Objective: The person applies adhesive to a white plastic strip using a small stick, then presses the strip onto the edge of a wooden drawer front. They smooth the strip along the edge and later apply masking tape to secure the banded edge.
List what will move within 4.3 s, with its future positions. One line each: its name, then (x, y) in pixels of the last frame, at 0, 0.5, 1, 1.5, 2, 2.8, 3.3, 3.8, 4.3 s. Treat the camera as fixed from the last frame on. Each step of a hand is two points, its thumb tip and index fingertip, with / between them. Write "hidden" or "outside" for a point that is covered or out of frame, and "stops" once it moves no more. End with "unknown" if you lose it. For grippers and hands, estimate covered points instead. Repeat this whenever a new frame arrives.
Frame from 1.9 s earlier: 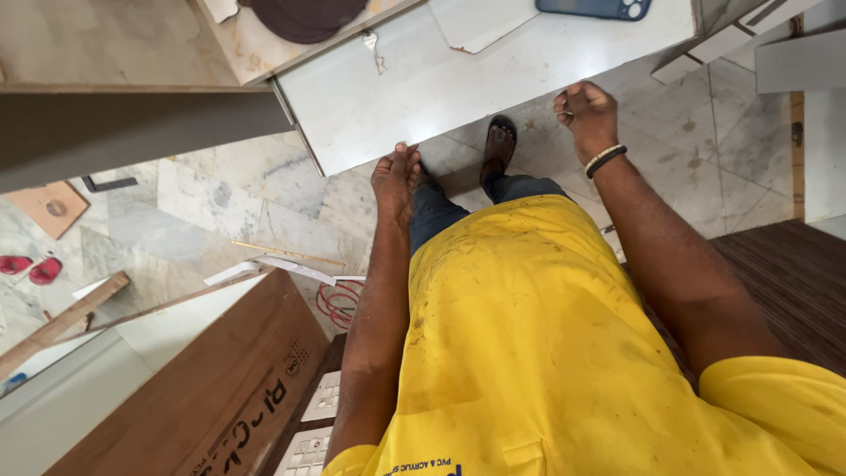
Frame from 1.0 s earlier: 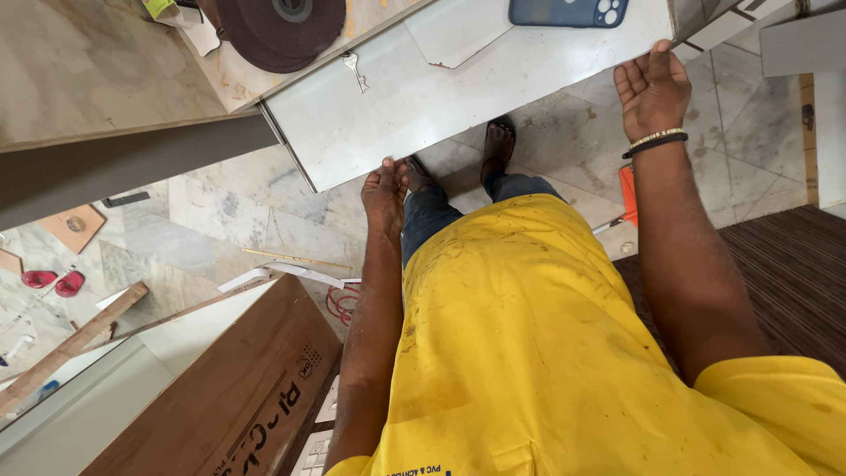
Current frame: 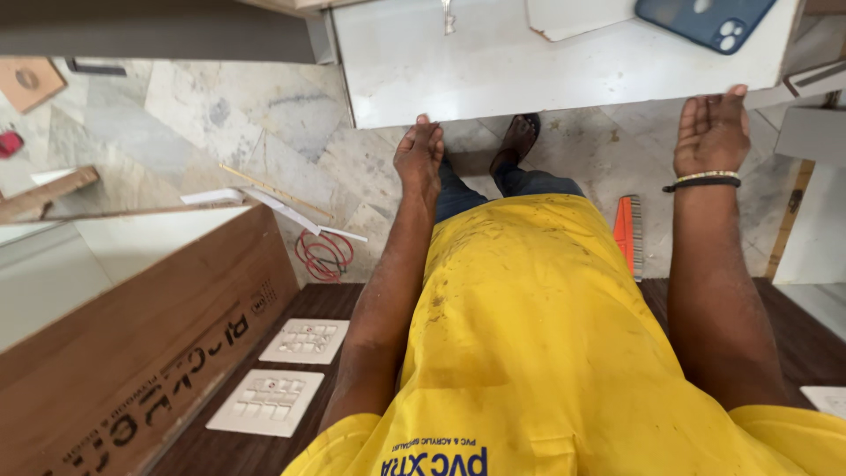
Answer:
left hand: (424, 119)/(430, 124) (414, 120)/(419, 122) (383, 118)/(390, 121) (374, 118)/(382, 121) (397, 115)/(405, 116) (478, 113)/(483, 123) (463, 110)/(473, 109) (540, 139)/(564, 145) (605, 296)/(618, 193)
right hand: (744, 89)/(722, 90) (749, 86)/(723, 91) (756, 83)/(733, 88) (758, 86)/(729, 92) (755, 87)/(722, 90) (659, 88)/(644, 103) (661, 76)/(644, 78) (518, 241)/(517, 178) (637, 201)/(611, 141)

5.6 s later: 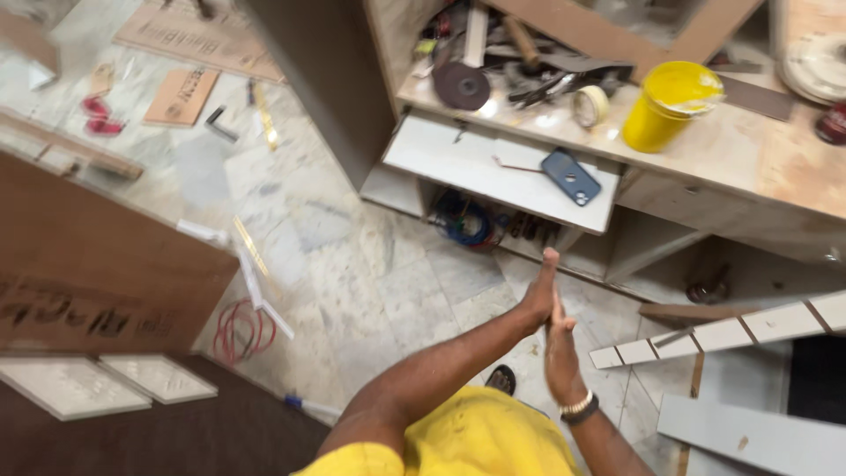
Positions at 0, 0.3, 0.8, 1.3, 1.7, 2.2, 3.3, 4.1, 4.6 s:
roll of masking tape: (591, 106) (591, 106) (591, 106) (591, 106) (584, 107) (582, 86) (563, 301) (538, 297) (606, 281)
left hand: (547, 254)/(549, 271) (565, 273)/(566, 289) (551, 253)/(537, 232) (420, 245)/(425, 251) (445, 203)/(450, 221) (460, 234)/(472, 254) (483, 285)/(478, 289) (525, 319)/(523, 319) (565, 255)/(572, 245)
right hand: (572, 323)/(555, 287) (561, 312)/(550, 275) (536, 276)/(531, 279) (594, 140)/(597, 147) (595, 139)/(608, 123) (548, 137)/(576, 111) (552, 314)/(555, 312) (529, 297)/(531, 299) (616, 278)/(637, 269)

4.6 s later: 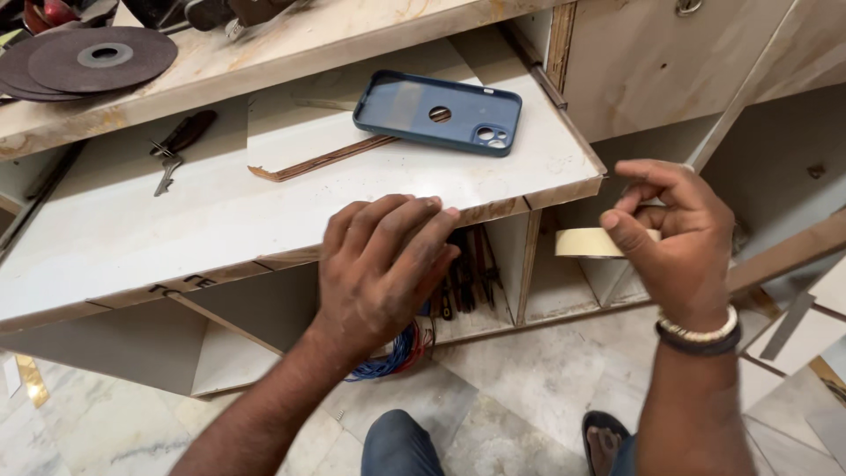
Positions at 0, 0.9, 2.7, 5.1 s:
roll of masking tape: (601, 243) (590, 210) hidden hidden
left hand: (456, 249)/(449, 215) (458, 220)/(458, 203) (24, 292)/outside outside
right hand: (600, 216)/(622, 168) (578, 196)/(594, 170) unknown

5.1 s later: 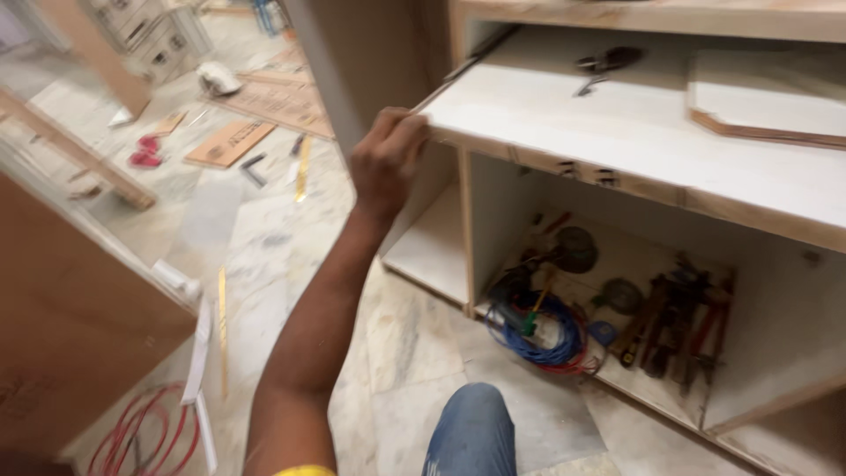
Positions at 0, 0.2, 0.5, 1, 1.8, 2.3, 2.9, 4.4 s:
left hand: (421, 131)/(420, 120) (421, 125)/(416, 114) (419, 142)/(412, 120) (543, 212)/(534, 177) (692, 242)/(701, 224) (738, 335)/(749, 251) outside outside

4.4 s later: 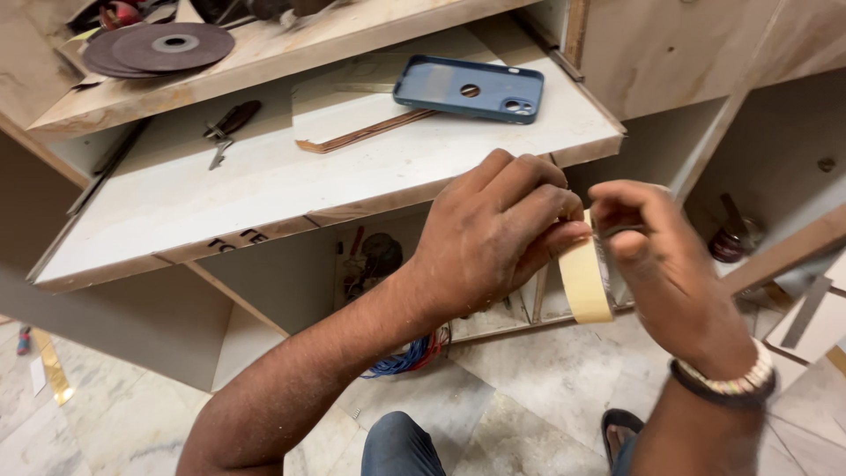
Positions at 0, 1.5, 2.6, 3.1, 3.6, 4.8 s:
roll of masking tape: (583, 274) (574, 225) hidden hidden (577, 248) (559, 202)
left hand: (583, 233)/(559, 209) (577, 178)/(596, 127) (591, 165)/(587, 149) (599, 158)/(594, 147) (600, 173)/(597, 148) (574, 138)/(556, 130)
right hand: (623, 243)/(594, 193) (608, 169)/(583, 181) (608, 185)/(579, 195) (562, 207)/(551, 190) (623, 182)/(596, 181) (566, 197)/(548, 191)

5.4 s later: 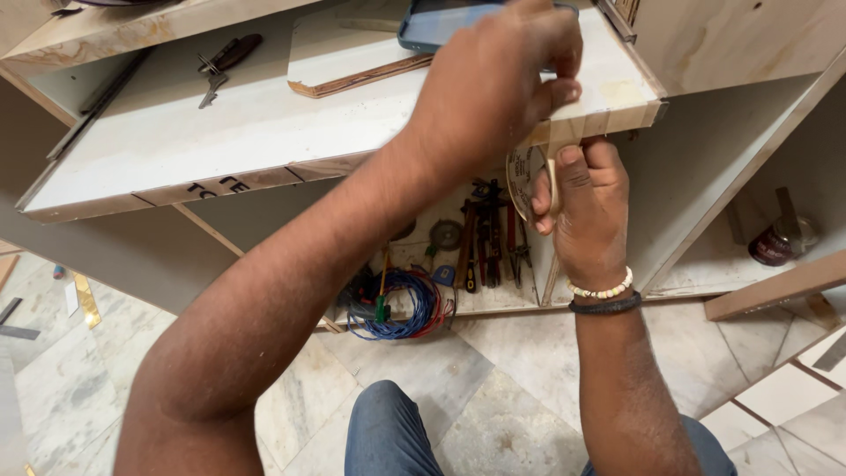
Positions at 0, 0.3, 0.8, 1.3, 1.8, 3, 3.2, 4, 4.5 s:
roll of masking tape: (533, 182) (540, 191) (556, 183) (573, 175) (591, 167) (506, 212) (494, 229) (464, 203) (459, 187)
left hand: (575, 90)/(558, 62) (539, 143)/(555, 91) (542, 148)/(557, 103) (556, 125)/(559, 96) (556, 150)/(543, 98) (487, 224)/(465, 127) (507, 262)/(476, 196) (502, 83)/(463, 55) (449, 122)/(466, 71)
right hand: (572, 146)/(556, 156) (571, 149)/(548, 160) (559, 143)/(545, 133) (562, 152)/(536, 167) (651, 136)/(630, 75) (468, 248)/(516, 153) (457, 273)/(516, 159) (486, 168)/(468, 161) (481, 164)/(457, 157)

